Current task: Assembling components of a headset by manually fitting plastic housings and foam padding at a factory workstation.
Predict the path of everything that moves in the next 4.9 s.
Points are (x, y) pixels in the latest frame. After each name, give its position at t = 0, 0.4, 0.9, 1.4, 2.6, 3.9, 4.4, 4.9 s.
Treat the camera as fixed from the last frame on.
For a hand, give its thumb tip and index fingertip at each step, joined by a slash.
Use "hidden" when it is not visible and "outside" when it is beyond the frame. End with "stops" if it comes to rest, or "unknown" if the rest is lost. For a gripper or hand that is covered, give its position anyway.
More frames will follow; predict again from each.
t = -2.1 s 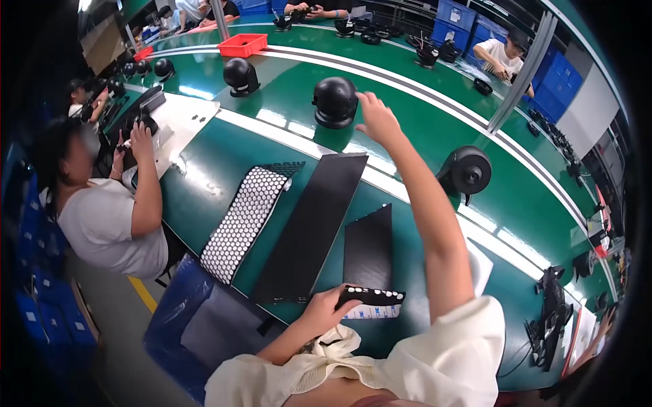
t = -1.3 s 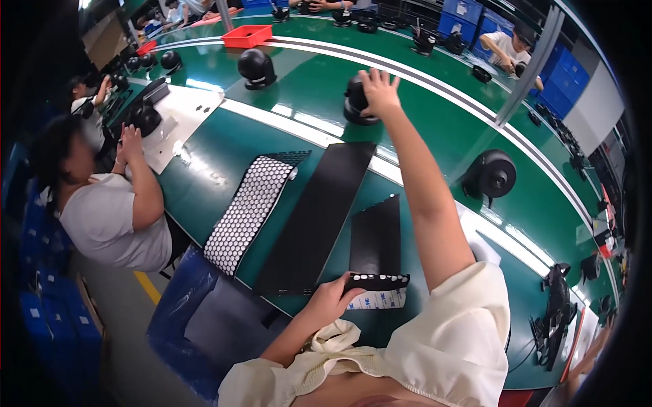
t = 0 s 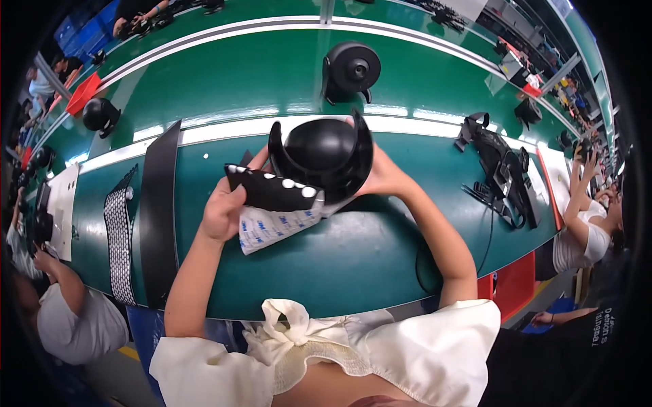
black round plastic housing with crescent stand: (321, 158) (317, 169) (317, 169) (317, 169) (307, 171) stops
black sheet of adhesive pads with white backing: (277, 203) (289, 220) (258, 237) (264, 239) (306, 237) stops
small round black rubber pad: hidden hidden hidden hidden (293, 125) (364, 138) hidden hidden
left hand: (242, 189)/(271, 157) (270, 231)/(266, 194) (277, 248)/(272, 220) (280, 246)/(276, 230) (310, 248)/(306, 231) (298, 244)/(296, 225) (299, 246)/(297, 228) unknown
right hand: (340, 200)/(347, 123) (370, 187)/(367, 151) (301, 242)/(292, 223) (303, 237)/(289, 221) (295, 159)/(297, 119) (370, 137)/(366, 131) (369, 151)/(367, 145) (365, 151)/(363, 144)

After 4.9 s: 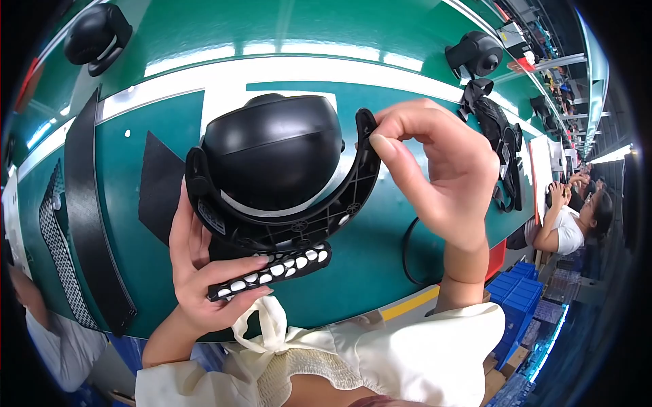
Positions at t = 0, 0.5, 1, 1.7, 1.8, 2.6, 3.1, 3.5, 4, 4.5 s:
black round plastic housing with crescent stand: (277, 165) (275, 165) (275, 166) (280, 166) (280, 166) (280, 166) (280, 166) (280, 166) (250, 173) (254, 167)
black sheet of adhesive pads with white backing: (269, 270) (267, 272) (265, 272) (256, 286) (259, 291) (251, 297) (247, 311) (252, 314) (281, 314) (276, 315)
right hand: (380, 146)/(379, 135) (425, 166)/(401, 124) (372, 136)/(362, 119) (307, 303)/(306, 266) (302, 298)/(305, 276) (307, 299)/(313, 285) (297, 315)/(286, 307) (292, 314)/(288, 327) (282, 238)/(280, 213) (277, 220)/(287, 212)

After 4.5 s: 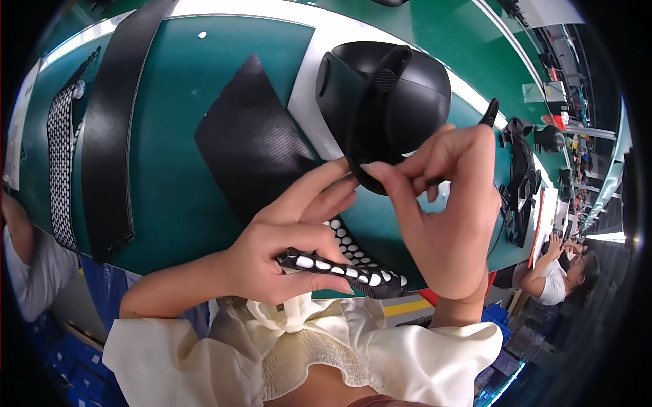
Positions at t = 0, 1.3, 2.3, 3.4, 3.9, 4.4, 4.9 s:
black round plastic housing with crescent stand: (389, 110) (384, 108) (376, 107) (395, 113) (395, 113) (396, 110) (399, 109)
black sheet of adhesive pads with white backing: (344, 270) (349, 245) (356, 231) (340, 248) (362, 244) (376, 244) (377, 233)
small round black rubber pad: hidden hidden hidden hidden hidden (477, 163) (436, 181)
left hand: (344, 289)/(339, 270) (344, 261)/(343, 241) (327, 233)/(330, 214) (334, 255)/(334, 241) (348, 255)/(330, 238) (354, 257)/(349, 240) (350, 239)/(335, 225)
right hand: (385, 169)/(425, 160) (408, 178)/(399, 171) (395, 188)/(421, 138) (386, 270)/(390, 251) (389, 290)/(402, 281) (451, 178)/(486, 158) (444, 186)/(448, 183)

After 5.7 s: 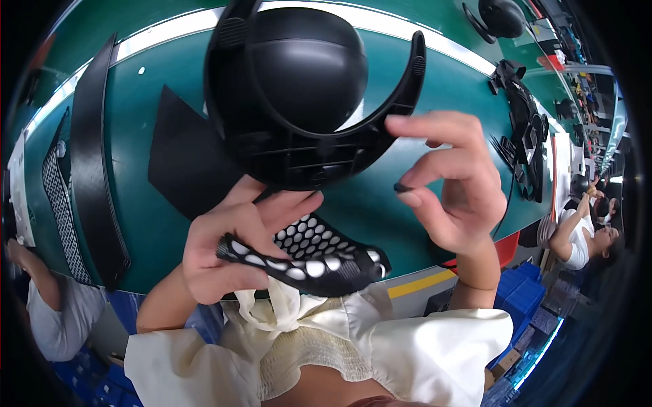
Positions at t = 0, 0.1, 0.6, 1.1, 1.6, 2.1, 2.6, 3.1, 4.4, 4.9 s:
black round plastic housing with crescent stand: (301, 94) (300, 94) (297, 95) (293, 87) (293, 84) (296, 86) (299, 88) (299, 84) outside outside
black sheet of adhesive pads with white backing: (306, 261) (309, 273) (304, 279) (295, 273) (296, 277) (293, 268) (296, 261) (304, 253) (273, 215) (271, 215)
small round black rubber pad: (401, 187) (358, 207) (345, 197) (331, 188) hidden hidden hidden hidden hidden hidden
left hand: (269, 282)/(279, 259) (273, 296)/(285, 271) (269, 300)/(283, 276) (257, 292)/(270, 266) (260, 293)/(271, 269) (261, 292)/(273, 267) (254, 266)/(261, 252) (273, 265)/(269, 244) (240, 188)/(234, 190) (239, 186)/(233, 191)
right hand: (392, 189)/(403, 178) (374, 195)/(378, 186) (356, 187)/(348, 174) (351, 197)/(345, 175) (351, 168)/(342, 161) (346, 176)/(337, 168) (329, 174)/(321, 174) (392, 113)/(364, 98) outside outside

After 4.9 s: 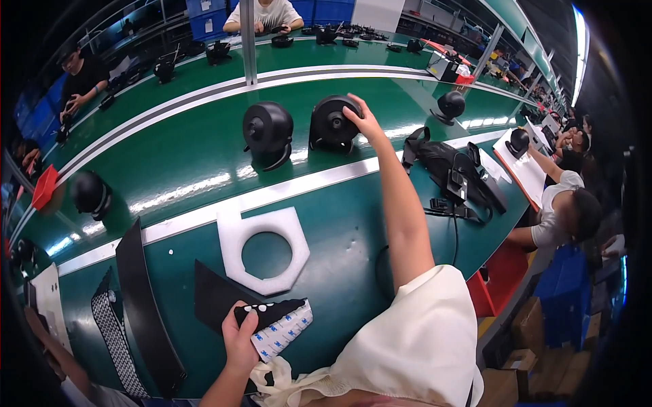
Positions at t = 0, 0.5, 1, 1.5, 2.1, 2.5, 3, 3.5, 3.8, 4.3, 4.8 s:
black round plastic housing with crescent stand: (335, 122) (368, 111) (346, 136) (256, 140) (309, 122) stops
black round plastic housing with crescent stand: (90, 193) (90, 193) (90, 193) (90, 193) (90, 193) (114, 184) (184, 225) (263, 255) (263, 259) (247, 259) (247, 259)
black sheet of adhesive pads with white backing: (275, 324) (279, 328) (277, 326) (275, 320) (204, 347) (209, 347) (220, 357) (264, 308) (236, 315) (238, 326) (238, 333)
left hand: (253, 312)/(251, 316) (256, 317)/(256, 316) (257, 316)/(255, 318) (257, 311)/(257, 314) (183, 342)/(185, 343) (192, 342)/(194, 346) (201, 357)/(208, 351) (249, 311)/(242, 313) (216, 311)/(215, 317) (246, 338)/(214, 317) (248, 338)/(246, 314)
right hand: (342, 110)/(349, 96) (393, 109)/(377, 109) (377, 115)/(352, 118) (258, 127)/(262, 107) (150, 161)/(130, 134) (138, 182)/(109, 163) (223, 235)/(220, 183) (295, 263)/(275, 208) (300, 242)/(271, 211) (270, 328)/(254, 301) (285, 318)/(263, 309)

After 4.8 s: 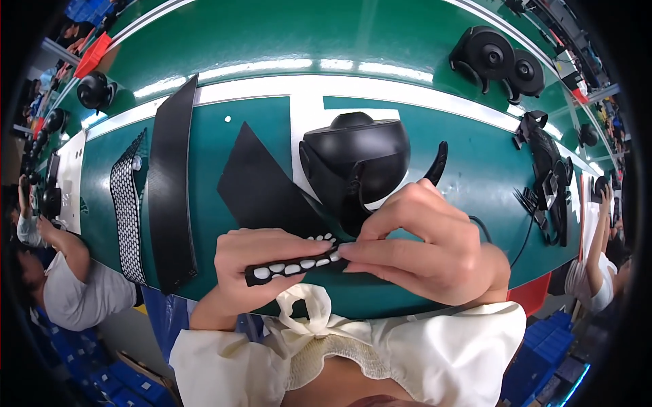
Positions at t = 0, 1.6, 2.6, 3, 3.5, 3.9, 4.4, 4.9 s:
black round plastic housing with crescent stand: (359, 166) (359, 166) (340, 160) (339, 158) (337, 156) (351, 158) (363, 152) (361, 153)
black sheet of adhesive pads with white backing: (301, 265) (307, 244) (328, 254) (328, 251) (327, 246) (325, 247) (312, 246) (311, 242)
small round black rubber pad: hidden hidden (360, 161) (401, 151) (338, 84) (435, 157) hidden hidden
left hand: (306, 269)/(322, 240) (329, 250)/(324, 235) (337, 260)/(341, 244) unknown
right hand: (375, 266)/(359, 249) (372, 246)/(363, 218) (370, 189)/(357, 177) (382, 205)/(379, 153) (350, 178)/(359, 95) (446, 156)/(444, 148) (428, 159)/(429, 150) (427, 149)/(419, 134)

